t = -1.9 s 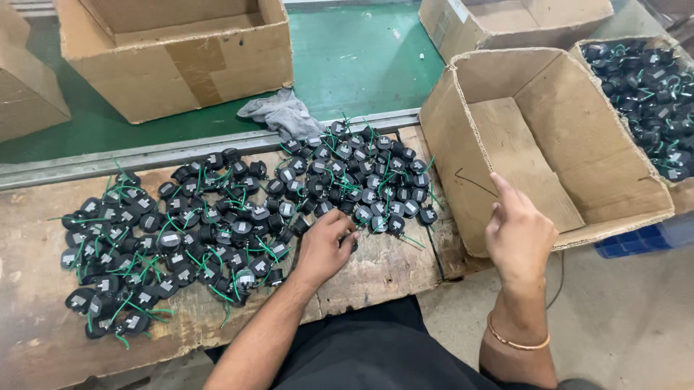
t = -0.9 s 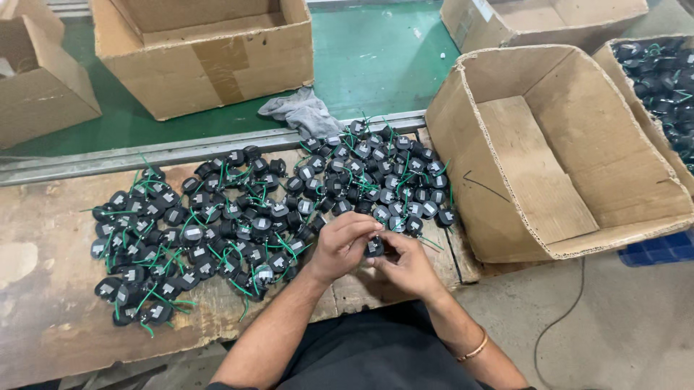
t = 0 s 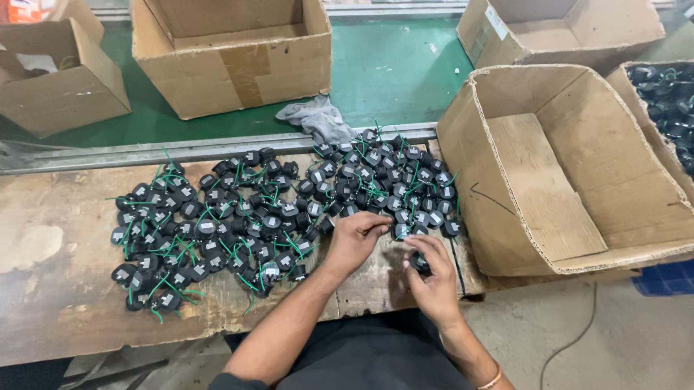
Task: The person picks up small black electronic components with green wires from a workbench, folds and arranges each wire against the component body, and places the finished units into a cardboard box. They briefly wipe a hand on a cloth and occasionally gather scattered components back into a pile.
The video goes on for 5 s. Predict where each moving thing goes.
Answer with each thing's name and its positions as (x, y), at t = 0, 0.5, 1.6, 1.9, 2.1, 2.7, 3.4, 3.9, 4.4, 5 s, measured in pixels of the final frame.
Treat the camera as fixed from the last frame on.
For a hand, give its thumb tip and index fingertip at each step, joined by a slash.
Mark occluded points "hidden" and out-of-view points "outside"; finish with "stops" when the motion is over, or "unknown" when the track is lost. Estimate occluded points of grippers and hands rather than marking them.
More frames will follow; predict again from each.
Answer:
round black component with green wire: (420, 263) (389, 274) (371, 269) (373, 261) (389, 269) hidden hidden hidden hidden hidden
round black component with green wire: (380, 224) (388, 269) (381, 251) (378, 250) (391, 258) (535, 213) hidden hidden hidden hidden
round black component with green wire: hidden hidden hidden hidden hidden hidden (289, 234) (286, 223) (354, 265) (373, 254)
left hand: (385, 229)/(389, 219) (386, 262)/(395, 253) (345, 197)/(336, 180) (362, 242)/(380, 224) (335, 260)/(340, 235) (291, 255)/(277, 248) (286, 230)/(290, 222) (300, 215)/(297, 208) (351, 246)/(352, 241) (354, 265)/(356, 252)
right hand: (407, 265)/(408, 241) (371, 277)/(377, 254) (369, 264)/(379, 226) (395, 247)/(378, 224) (404, 257)/(397, 250) (528, 228)/(518, 214) (398, 268)/(394, 256) (384, 267)/(381, 257) (361, 278)/(361, 241) (357, 262)/(366, 245)

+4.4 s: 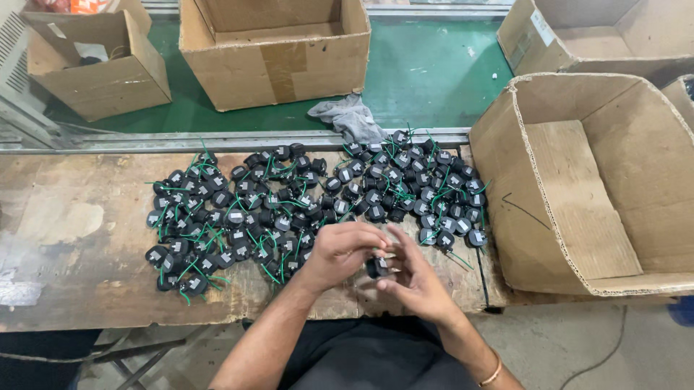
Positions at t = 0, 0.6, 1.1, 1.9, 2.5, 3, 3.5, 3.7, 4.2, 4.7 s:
round black component with green wire: (377, 266) (398, 257) (386, 264) (410, 269) (396, 268) (370, 285) (375, 284) (381, 283) (384, 279) (387, 275)
round black component with green wire: hidden hidden hidden hidden (292, 216) (362, 275) (366, 276) (372, 278) (379, 276) (392, 263)
round black component with green wire: hidden hidden hidden hidden hidden hidden hidden hidden (301, 213) (323, 258)
left hand: (377, 248)/(378, 242) (379, 267)/(381, 254) (384, 252)/(375, 245) (286, 222)/(284, 203) (300, 210)/(301, 205) (369, 258)/(368, 254) (367, 274)/(356, 266) (372, 273)/(361, 266) (321, 221)/(321, 213) (356, 250)/(355, 243)
right hand: (382, 281)/(384, 243) (380, 264)/(390, 247) (377, 272)/(383, 249) (390, 278)/(405, 256) (380, 272)/(381, 248) (360, 292)/(360, 262) (358, 294)/(360, 266) (365, 291)/(367, 265) (370, 283)/(366, 258) (371, 282)/(379, 251)

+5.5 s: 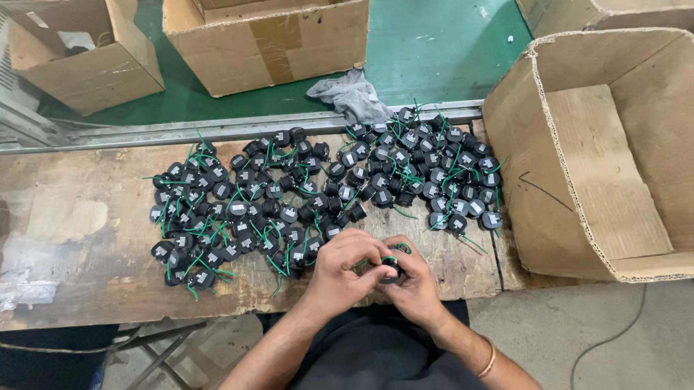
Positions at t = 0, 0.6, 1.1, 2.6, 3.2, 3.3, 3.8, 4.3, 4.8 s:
round black component with green wire: (398, 275) (669, 227) (602, 217) hidden hidden hidden hidden hidden hidden
round black component with green wire: (399, 260) (677, 233) (611, 214) hidden hidden hidden hidden hidden hidden
round black component with green wire: (388, 269) (687, 240) (622, 215) hidden hidden hidden hidden hidden hidden
round black component with green wire: hidden hidden (303, 215) (384, 263) (400, 260) (401, 257) (402, 258) (392, 263) (387, 262)
round black component with green wire: hidden hidden hidden hidden (310, 214) (311, 216) (328, 207) (388, 258) (380, 261)
left hand: (392, 272)/(375, 264) (296, 211)/(290, 195) (315, 210)/(317, 203) (357, 248)/(348, 237) (311, 215)/(323, 212) (313, 215)/(325, 213) (319, 205)/(326, 202) (374, 244)/(376, 243) (387, 247)/(370, 243)
right hand: (370, 282)/(374, 261) (616, 222)/(649, 230) (609, 226)/(608, 213) (382, 278)/(376, 252) (386, 273)/(392, 248) (385, 269)/(392, 244) (385, 258)/(384, 238) (372, 273)/(377, 246) (371, 269)/(381, 246)

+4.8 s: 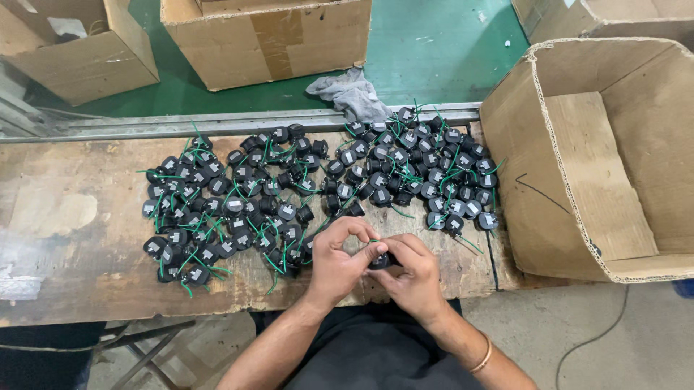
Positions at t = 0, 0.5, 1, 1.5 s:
round black component with green wire: (378, 260) (397, 250) (398, 260) (397, 245)
round black component with green wire: hidden (297, 185) (297, 188) (335, 226)
left hand: (386, 246)/(370, 241) (306, 199)/(310, 184) (295, 196)/(302, 192) (334, 214)/(333, 207)
right hand: (370, 267)/(379, 244) (383, 261)/(395, 226) (383, 262)/(375, 252) (375, 267)/(381, 231)

